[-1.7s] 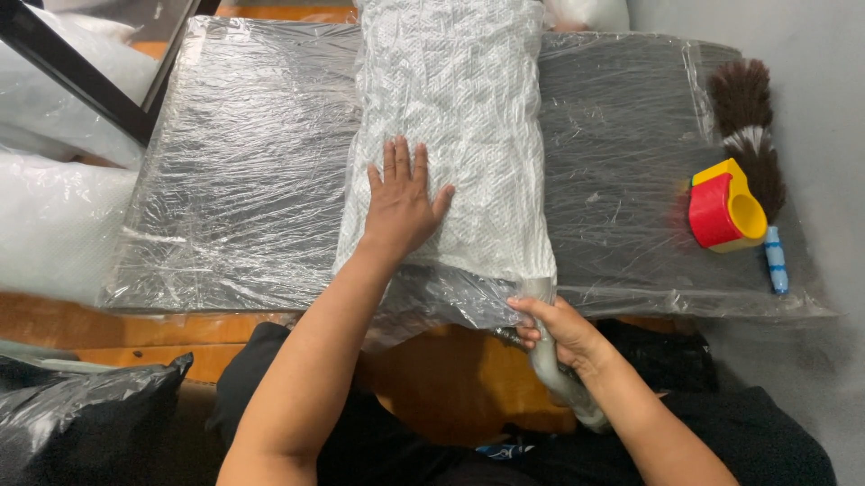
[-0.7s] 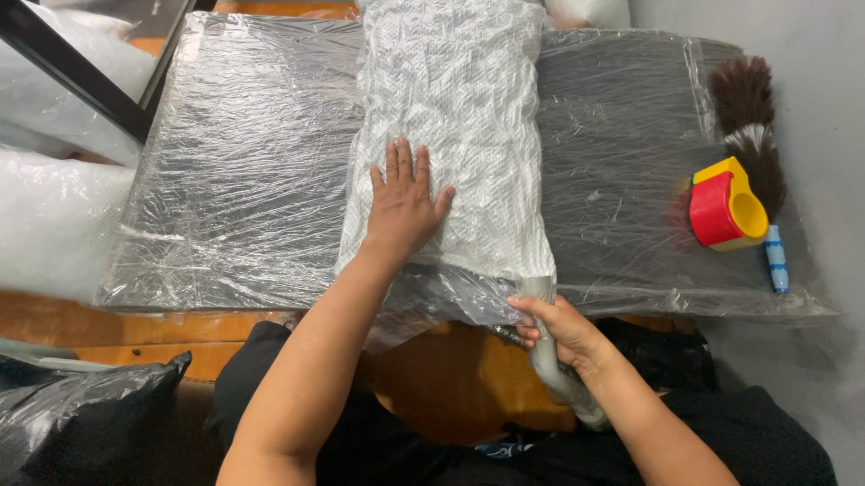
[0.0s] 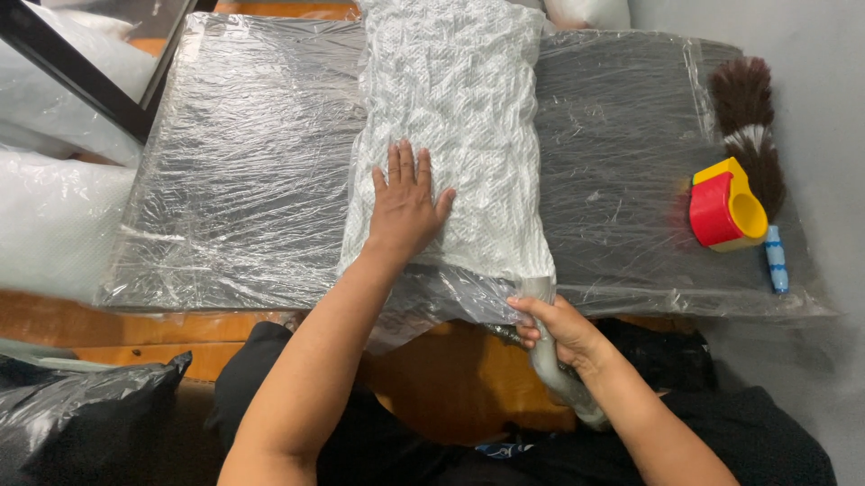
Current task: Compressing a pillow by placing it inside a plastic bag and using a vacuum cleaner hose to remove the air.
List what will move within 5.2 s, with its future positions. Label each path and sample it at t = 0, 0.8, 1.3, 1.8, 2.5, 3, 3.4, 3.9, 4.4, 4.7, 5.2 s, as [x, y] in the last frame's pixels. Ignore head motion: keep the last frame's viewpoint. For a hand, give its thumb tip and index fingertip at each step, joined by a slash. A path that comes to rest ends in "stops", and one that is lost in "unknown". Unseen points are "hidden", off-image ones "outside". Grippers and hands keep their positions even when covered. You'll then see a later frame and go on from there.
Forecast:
white pillow in clear plastic bag: [450, 149] [450, 149] [450, 151] [453, 155] [456, 154] [464, 158] [454, 170] [459, 173] [457, 170] [459, 173] [459, 157]
gray vacuum hose with nozzle: [547, 367] [548, 368] [553, 367] [560, 374] [548, 369] [555, 383] [554, 386] [557, 387] [558, 383] [561, 384] [551, 374]
left hand: [454, 189]/[421, 154] [452, 192]/[422, 157] [449, 190]/[427, 163] [454, 199]/[431, 171] [425, 137]/[381, 134] [427, 134]/[393, 118] [438, 181]/[413, 144] [437, 181]/[415, 147] [422, 178]/[405, 146] [429, 154]/[408, 160] [485, 92]/[438, 75]
right hand: [510, 300]/[521, 307] [510, 302]/[522, 308] [517, 299]/[528, 307] [522, 306]/[531, 311] [510, 305]/[519, 311] [518, 323]/[527, 328] [514, 322]/[524, 327] [517, 325]/[529, 331] [517, 326]/[516, 328] [522, 327]/[519, 328] [514, 327]/[513, 325]

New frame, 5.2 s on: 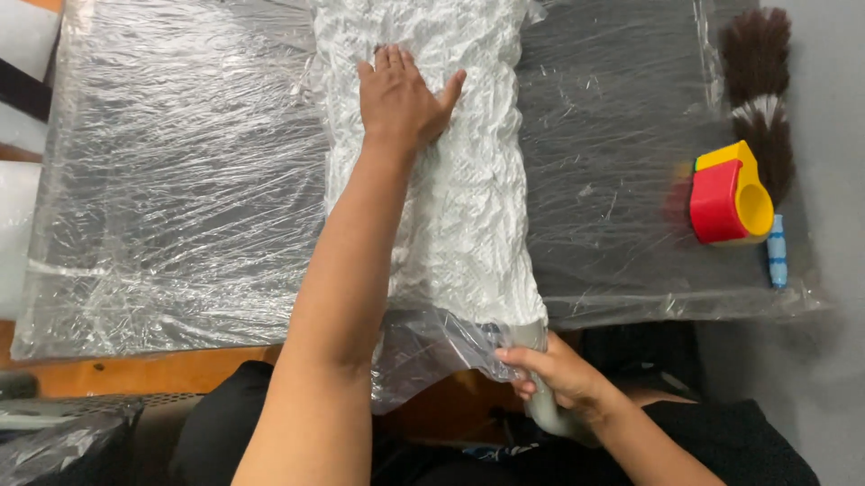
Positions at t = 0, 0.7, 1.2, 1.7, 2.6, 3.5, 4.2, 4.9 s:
white pillow in clear plastic bag: [432, 162] [420, 161] [427, 160] [428, 162] [422, 172] stops
left hand: [460, 75]/[401, 49] [503, 59]/[456, 59] [507, 33]/outside [457, 18]/[418, 2] [378, 210]/[335, 219] [372, 198]/[331, 216] stops
right hand: [503, 359]/[503, 353] [497, 358]/[488, 347] [500, 356]/[488, 341] [504, 353]/[496, 342] [501, 345]/[514, 351] [499, 345]/[513, 351] [495, 342]/[511, 351] [493, 340]/[509, 352]

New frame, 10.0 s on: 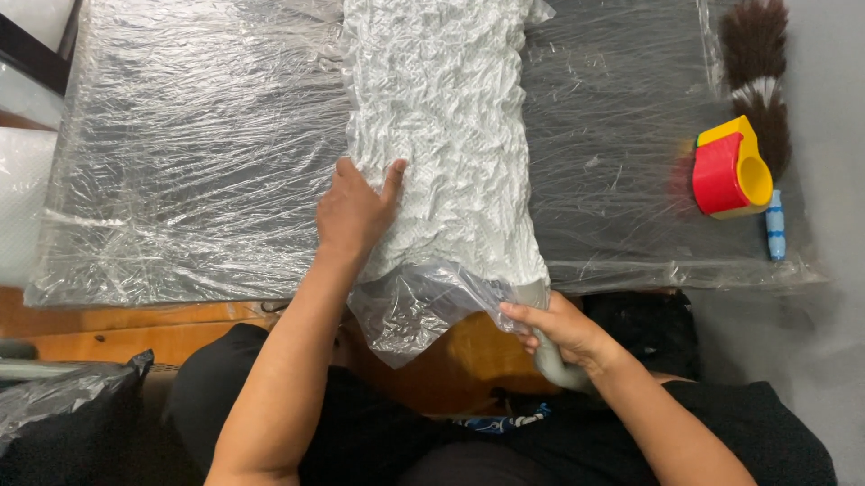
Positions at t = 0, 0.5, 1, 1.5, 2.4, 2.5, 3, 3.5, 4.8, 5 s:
left hand: [406, 166]/[356, 178] [512, 273]/[488, 183] [516, 265]/[485, 181] [500, 244]/[517, 201] [425, 186]/[338, 153] [421, 187]/[343, 152] [418, 188]/[353, 152] [412, 189]/[361, 138] [446, 202]/[358, 144] [448, 203]/[359, 144]
right hand: [503, 307]/[516, 317] [501, 310]/[515, 319] [495, 310]/[511, 321] [490, 312]/[506, 321] [490, 309]/[504, 318] [488, 307]/[503, 317] [489, 306]/[503, 314] [493, 308]/[507, 317] [489, 314]/[503, 316] [489, 315]/[497, 314]

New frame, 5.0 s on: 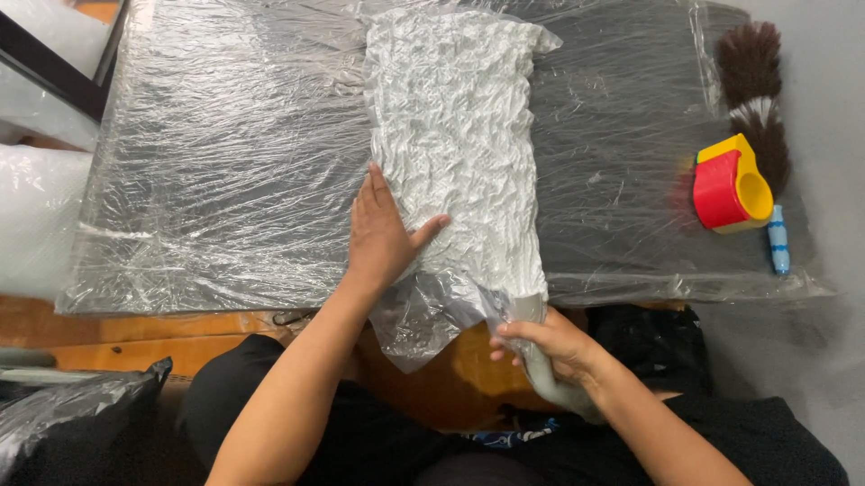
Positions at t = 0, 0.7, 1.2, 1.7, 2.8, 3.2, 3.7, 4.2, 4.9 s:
white pillow in clear plastic bag: [453, 154] [455, 162] [461, 164] [465, 172] stops
gray vacuum hose with nozzle: [543, 382] [542, 382] [556, 399] [567, 427] [565, 431] [564, 431] [564, 420] [558, 426] [557, 433]
left hand: [455, 221]/[372, 167] [453, 222]/[368, 167] [540, 405]/[513, 385] [537, 360]/[531, 344] [536, 358]/[562, 392] [539, 360]/[562, 390] [559, 391]/[569, 390] [560, 401]/[563, 397] [559, 407]/[560, 395]
right hand: [496, 329]/[504, 329] [498, 321]/[514, 328] [504, 329]/[502, 331] [508, 324]/[508, 332] [514, 329]/[507, 335] [516, 331]/[504, 325] [517, 332]/[522, 337] [516, 326]/[514, 329] [517, 310]/[516, 316]

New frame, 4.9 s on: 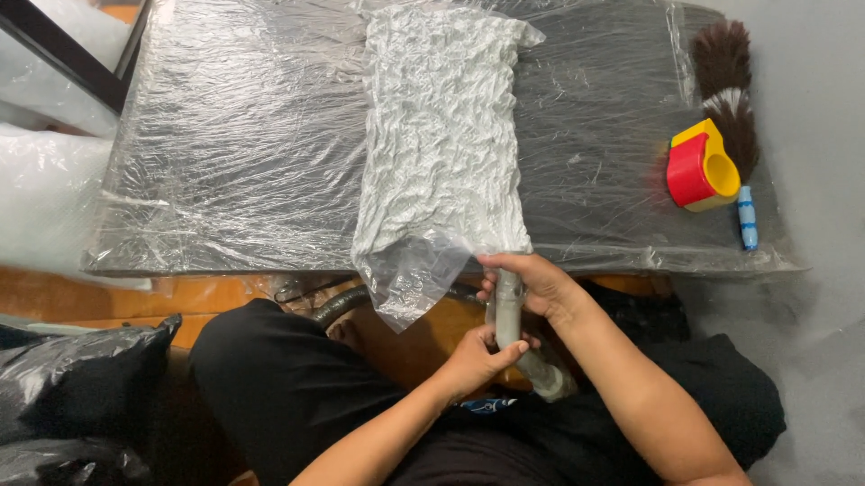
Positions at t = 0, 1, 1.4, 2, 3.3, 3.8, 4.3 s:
white pillow in clear plastic bag: [441, 135] [451, 129] [449, 134] [444, 139] [411, 177] [398, 196] [415, 173]
gray vacuum hose with nozzle: [511, 344] [485, 356] [448, 330] [352, 293] outside stops
left hand: [523, 347]/[526, 341] [487, 349]/[499, 347] [446, 308]/[449, 322] [459, 286]/[452, 260] outside outside outside
right hand: [486, 260]/[486, 268] [518, 258]/[521, 259] [534, 249]/[545, 241] [525, 257]/[540, 255] [479, 245]/[519, 231] [448, 196]/[462, 217] [476, 224]/[510, 216]

